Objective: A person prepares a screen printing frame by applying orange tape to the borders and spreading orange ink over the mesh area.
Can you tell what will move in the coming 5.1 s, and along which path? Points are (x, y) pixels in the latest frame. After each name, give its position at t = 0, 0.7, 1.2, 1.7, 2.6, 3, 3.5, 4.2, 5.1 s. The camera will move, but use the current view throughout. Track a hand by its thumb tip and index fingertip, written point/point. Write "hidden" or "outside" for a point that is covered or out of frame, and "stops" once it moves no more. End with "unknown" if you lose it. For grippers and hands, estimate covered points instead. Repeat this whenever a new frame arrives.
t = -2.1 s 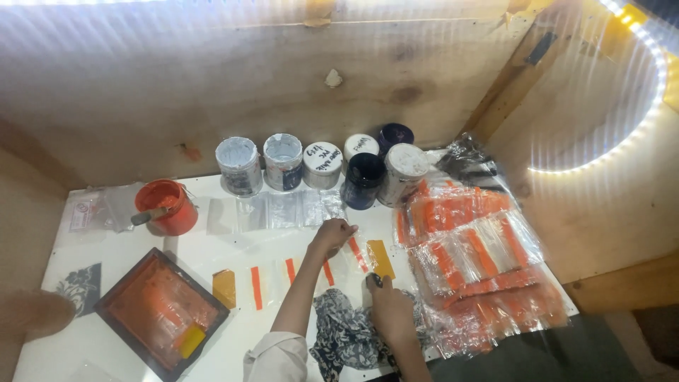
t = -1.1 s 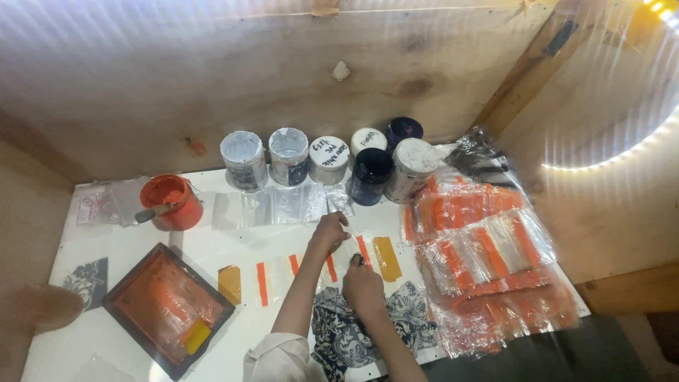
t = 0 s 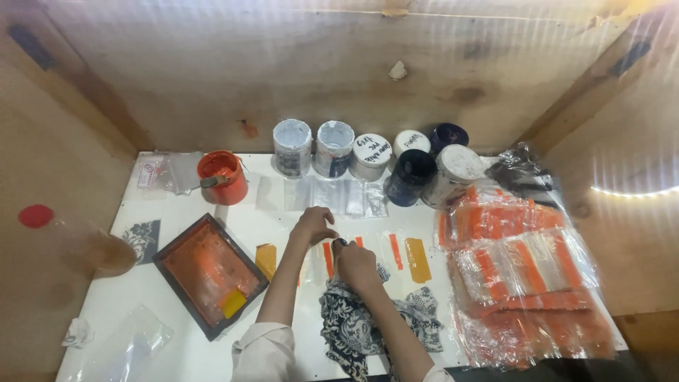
black and white patterned cloth: (363, 320) (364, 318) (370, 330) (368, 331) (383, 323) (381, 320) (367, 325) stops
left hand: (337, 236)/(334, 223) (338, 236)/(333, 225) (338, 236)/(332, 224) (330, 285)/(342, 266) (341, 297)/(346, 290) (341, 299)/(339, 273) (317, 314)/(318, 283) (299, 241)/(296, 241) (309, 245)/(307, 238)
right hand: (341, 261)/(340, 254) (349, 269)/(339, 265) (361, 294)/(338, 281) (352, 266)/(353, 252) (346, 264)/(337, 244) (351, 251)/(346, 224) (320, 266)/(307, 250) (319, 274)/(308, 261) (323, 271)/(306, 265)

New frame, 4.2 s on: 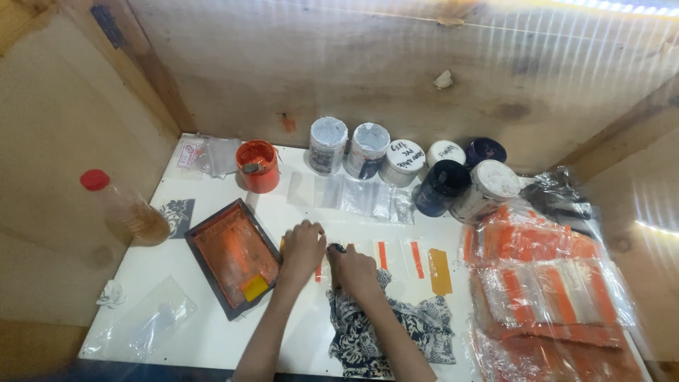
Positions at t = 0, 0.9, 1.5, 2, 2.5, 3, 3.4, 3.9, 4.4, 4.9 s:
black and white patterned cloth: (380, 327) (382, 332) (379, 333) (378, 327) (375, 328) (385, 340) (388, 338) (375, 328) (374, 332) (374, 339)
left hand: (325, 238)/(322, 237) (333, 243)/(332, 236) (332, 241)/(332, 235) (330, 239)/(332, 235) (333, 240)/(332, 235) (332, 229)/(324, 232) (330, 228)/(318, 234) (344, 240)/(343, 235) (345, 237)/(344, 235) (334, 224)/(330, 232)
right hand: (342, 272)/(332, 258) (346, 270)/(329, 262) (354, 267)/(338, 260) (347, 259)/(334, 255) (341, 274)/(335, 272) (324, 330)/(326, 318) (349, 317)/(342, 306) (342, 262)/(342, 250) (341, 276)/(344, 256) (354, 332)/(355, 337)

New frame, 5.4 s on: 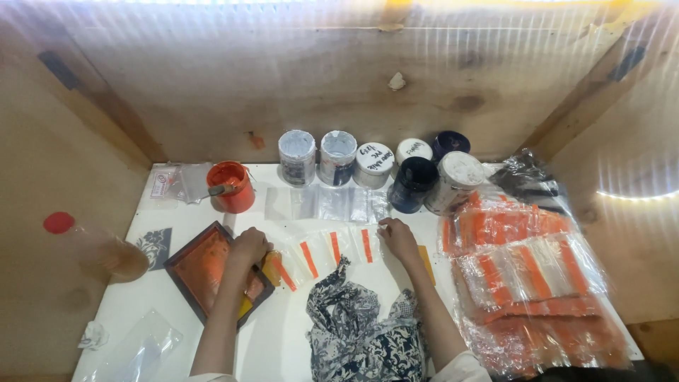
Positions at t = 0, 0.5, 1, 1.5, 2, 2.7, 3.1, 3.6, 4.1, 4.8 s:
orange-striped plastic bag strip: (324, 253) (331, 251) (336, 249) (340, 249) (348, 242) (563, 265) (552, 258) (538, 267) stops
left hand: (267, 243)/(263, 250) (269, 249)/(265, 253) (283, 243)/(281, 246) (283, 239)/(282, 238) (289, 230)/(287, 231) (479, 248)/(471, 251) (479, 251)/(473, 254) (489, 230)/(467, 203) (374, 359)/(365, 316) (340, 274)/(330, 253)
right hand: (379, 231)/(378, 223) (392, 242)/(390, 238) (399, 243)/(397, 243) (403, 237)/(400, 239) (416, 234)/(413, 236) (665, 259)/(662, 258) (637, 243)/(629, 242) (635, 260)/(659, 240) (422, 265)/(410, 228) (303, 214)/(306, 192)

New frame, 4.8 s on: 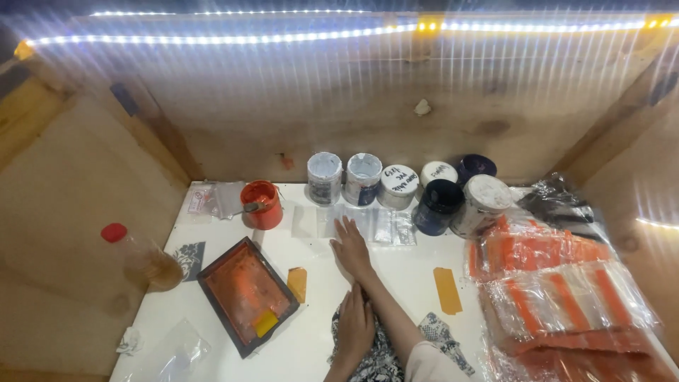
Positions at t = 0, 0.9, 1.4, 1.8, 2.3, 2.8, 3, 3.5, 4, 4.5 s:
black and white patterned cloth: (387, 352) (387, 352) (387, 352) (387, 352) (387, 352) (387, 352) (387, 352) (387, 352) (398, 368) (395, 368)
clear plastic bag strip: (342, 223) (325, 254) (362, 297) (428, 290) (449, 308) (435, 302) (399, 304) (365, 297) (401, 304) (395, 295)
clear plastic bag strip: (337, 223) (323, 255) (355, 295) (303, 273) (317, 228) (334, 241) stops
left hand: (368, 301)/(358, 279) (349, 304)/(360, 296) (349, 300)/(340, 293) (279, 272)/(277, 264) (307, 225)/(301, 218) (418, 316)/(397, 274) (420, 319)/(385, 279) (347, 281)/(358, 283) outside/(408, 358) (354, 303)/(359, 289)
right hand: (332, 240)/(336, 220) (336, 261)/(334, 247) (397, 300)/(398, 290) (492, 298)/(492, 290) (528, 323)/(536, 318) (475, 296)/(473, 294) (413, 314)/(418, 315) (397, 302)/(395, 281) (445, 303)/(426, 289) (445, 318)/(435, 293)

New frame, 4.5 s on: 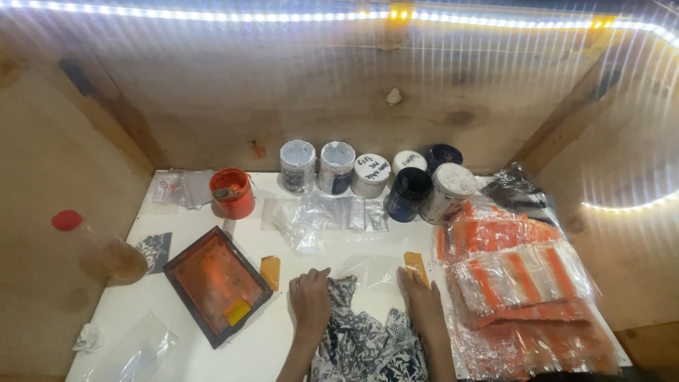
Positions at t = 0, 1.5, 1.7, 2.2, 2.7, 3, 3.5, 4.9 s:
black and white patterned cloth: (363, 340) (360, 350) (360, 350) (377, 353) (367, 353) stops
clear plastic bag strip: (363, 272) (347, 263) (351, 261) (350, 258) (344, 264) (345, 267) (343, 278) (349, 276)
left hand: (323, 281)/(328, 268) (302, 271)/(312, 259) (304, 268)/(312, 260) (305, 273)/(311, 262) (301, 287)/(313, 273) (329, 303)/(319, 279) (325, 295)/(307, 269) (352, 366)/(342, 336)
right hand: (410, 291)/(400, 268) (316, 330)/(301, 308) (295, 336)/(292, 337) (385, 327)/(379, 295) (336, 332)/(327, 321) (379, 294)/(387, 272) (398, 293)/(403, 277) (273, 241)/(278, 226)

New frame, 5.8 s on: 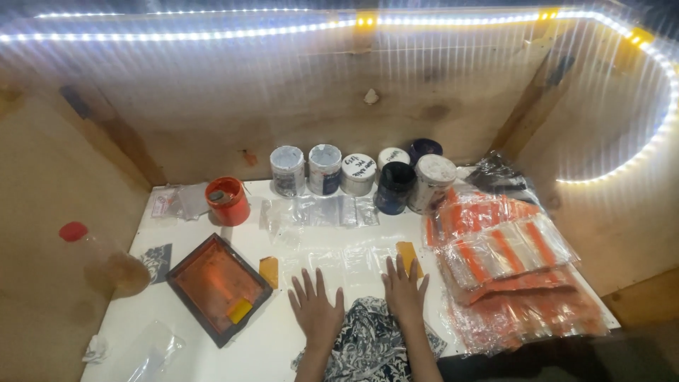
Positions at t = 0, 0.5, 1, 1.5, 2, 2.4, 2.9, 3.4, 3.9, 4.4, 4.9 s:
black and white patterned cloth: (367, 342) (367, 342) (367, 342) (367, 342) (367, 342) (367, 342) (323, 328) (277, 314) (179, 275) (172, 290) (172, 290)
orange-inked screen printing frame: (219, 290) (219, 290) (219, 290) (219, 290) (219, 290) (219, 290) (223, 285) (151, 327) (145, 358) (265, 300) (276, 303)
left hand: (339, 289)/(316, 269) (338, 288)/(312, 267) (338, 288)/(312, 265) (338, 288)/(309, 267) (337, 285)/(311, 261) (245, 296)/(218, 291) (205, 314)/(208, 322) (138, 381)/outside outside (240, 337)/(236, 344) (249, 336)/(246, 338)
right hand: (385, 275)/(390, 257) (387, 275)/(391, 259) (391, 274)/(395, 258) (391, 275)/(391, 266) (389, 272)/(388, 263) (375, 276)/(373, 271) unknown

